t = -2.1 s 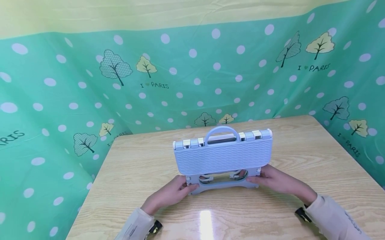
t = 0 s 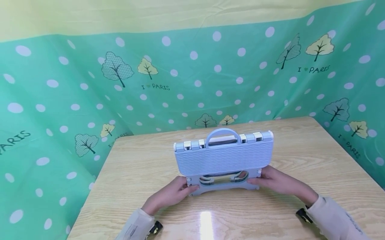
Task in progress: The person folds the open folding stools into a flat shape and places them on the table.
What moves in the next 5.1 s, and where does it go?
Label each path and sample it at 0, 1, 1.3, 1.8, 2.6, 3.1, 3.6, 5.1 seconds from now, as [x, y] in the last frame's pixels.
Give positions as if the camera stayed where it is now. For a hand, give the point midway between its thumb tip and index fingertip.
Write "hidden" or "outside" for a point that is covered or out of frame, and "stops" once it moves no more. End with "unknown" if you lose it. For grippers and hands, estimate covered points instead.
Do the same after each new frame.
left hand: [200, 181] [193, 175] stops
right hand: [246, 177] [251, 169] stops

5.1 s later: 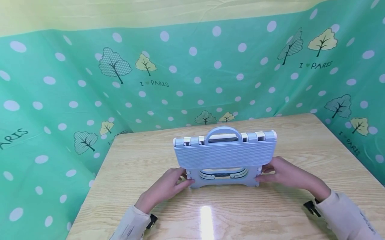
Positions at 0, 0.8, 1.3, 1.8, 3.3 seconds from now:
left hand: [194, 174] [193, 175] [193, 176] [193, 175] [191, 191]
right hand: [251, 169] [250, 171] [251, 171] [251, 172] [258, 188]

